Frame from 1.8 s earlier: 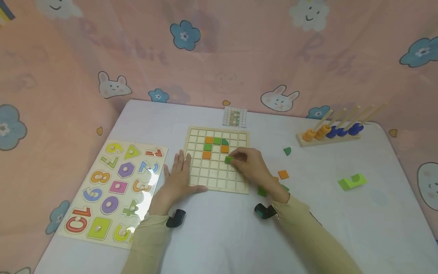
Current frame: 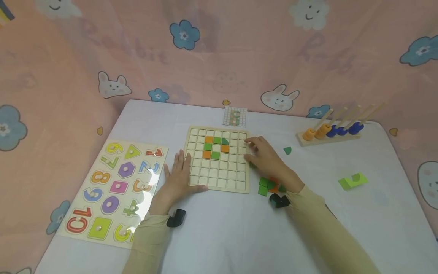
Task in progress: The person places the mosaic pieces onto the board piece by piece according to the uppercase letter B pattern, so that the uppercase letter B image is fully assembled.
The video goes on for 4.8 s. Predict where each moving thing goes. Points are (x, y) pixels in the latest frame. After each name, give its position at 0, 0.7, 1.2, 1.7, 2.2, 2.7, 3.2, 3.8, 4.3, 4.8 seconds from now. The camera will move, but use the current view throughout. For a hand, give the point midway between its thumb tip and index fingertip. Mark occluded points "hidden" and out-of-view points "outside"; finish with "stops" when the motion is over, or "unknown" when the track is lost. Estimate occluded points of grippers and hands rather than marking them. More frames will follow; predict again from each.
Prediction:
dark green quarter-circle tile: (287, 150) (292, 151) (290, 153) (272, 149) (245, 150) (226, 156) stops
right hand: (250, 149) (285, 151) (289, 153) (269, 150) (246, 151) (233, 154) (231, 156) (230, 155) (229, 156) (245, 156)

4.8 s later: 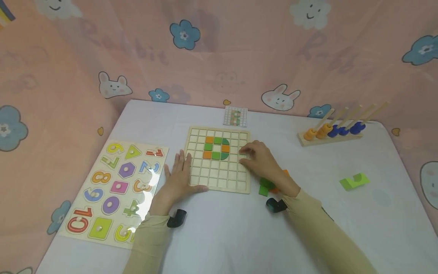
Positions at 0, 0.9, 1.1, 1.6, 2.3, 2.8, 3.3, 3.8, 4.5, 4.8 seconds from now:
light green square tile: (254, 165) (254, 165) (254, 165) (254, 157) (219, 160) (207, 162) stops
right hand: (246, 156) (264, 164) (260, 165) (259, 157) (225, 161) (213, 163) (214, 163) (225, 167) (270, 182) (280, 181)

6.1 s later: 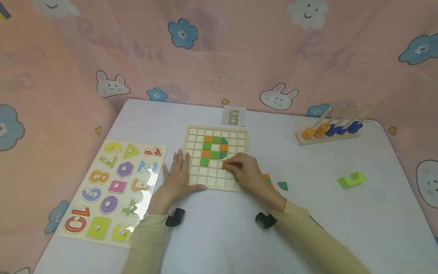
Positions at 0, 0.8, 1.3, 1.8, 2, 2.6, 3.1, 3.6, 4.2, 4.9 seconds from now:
orange square tile: (225, 166) (213, 163) stops
dark green quarter-circle tile: (269, 183) (269, 183) (269, 183) (270, 181) (271, 179) (272, 177) (272, 174) (254, 162) (229, 165) (221, 163)
right hand: (231, 166) (221, 162) (226, 162) (255, 169) (261, 175) (272, 178) (273, 174) (257, 162) (236, 165) (228, 163)

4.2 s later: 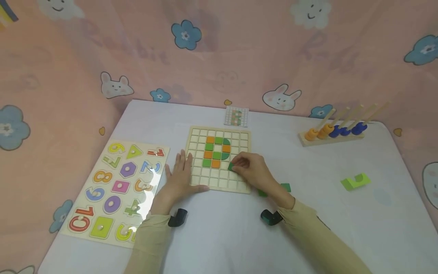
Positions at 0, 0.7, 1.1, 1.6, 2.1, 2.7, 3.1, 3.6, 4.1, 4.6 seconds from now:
orange square tile: (273, 188) (273, 188) (273, 188) (273, 188) (273, 188) (270, 188) (264, 179) (233, 176) (215, 172) (206, 171)
right hand: (238, 166) (230, 164) (232, 166) (259, 174) (281, 186) (276, 188) (270, 181) (239, 178) (221, 174) (214, 174)

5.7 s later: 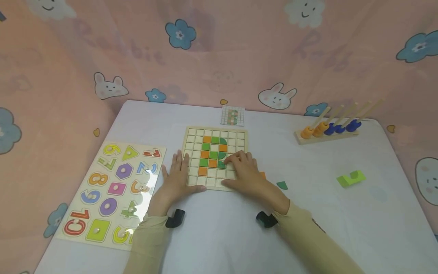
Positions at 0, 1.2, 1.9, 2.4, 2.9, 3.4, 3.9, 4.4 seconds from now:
light green square tile: hidden (255, 176) (253, 174) (253, 176) (254, 185) stops
light green square tile: hidden (257, 183) (257, 178) (258, 176) (262, 175) (265, 179) (266, 179) (244, 166)
right hand: (229, 172) (260, 181) (259, 177) (260, 176) (262, 177) (264, 180) (264, 177) (245, 168)

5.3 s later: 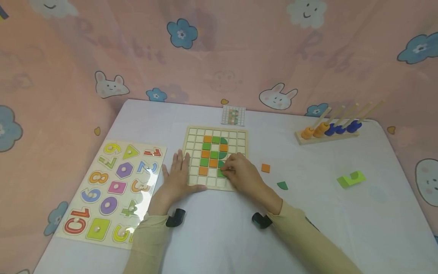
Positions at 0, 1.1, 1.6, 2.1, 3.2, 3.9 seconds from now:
dark green quarter-circle tile: (283, 185) (281, 184) (282, 182) (258, 180) (221, 182) (220, 182)
right hand: (228, 173) (282, 184) (285, 184) (263, 180) (229, 181) (229, 180)

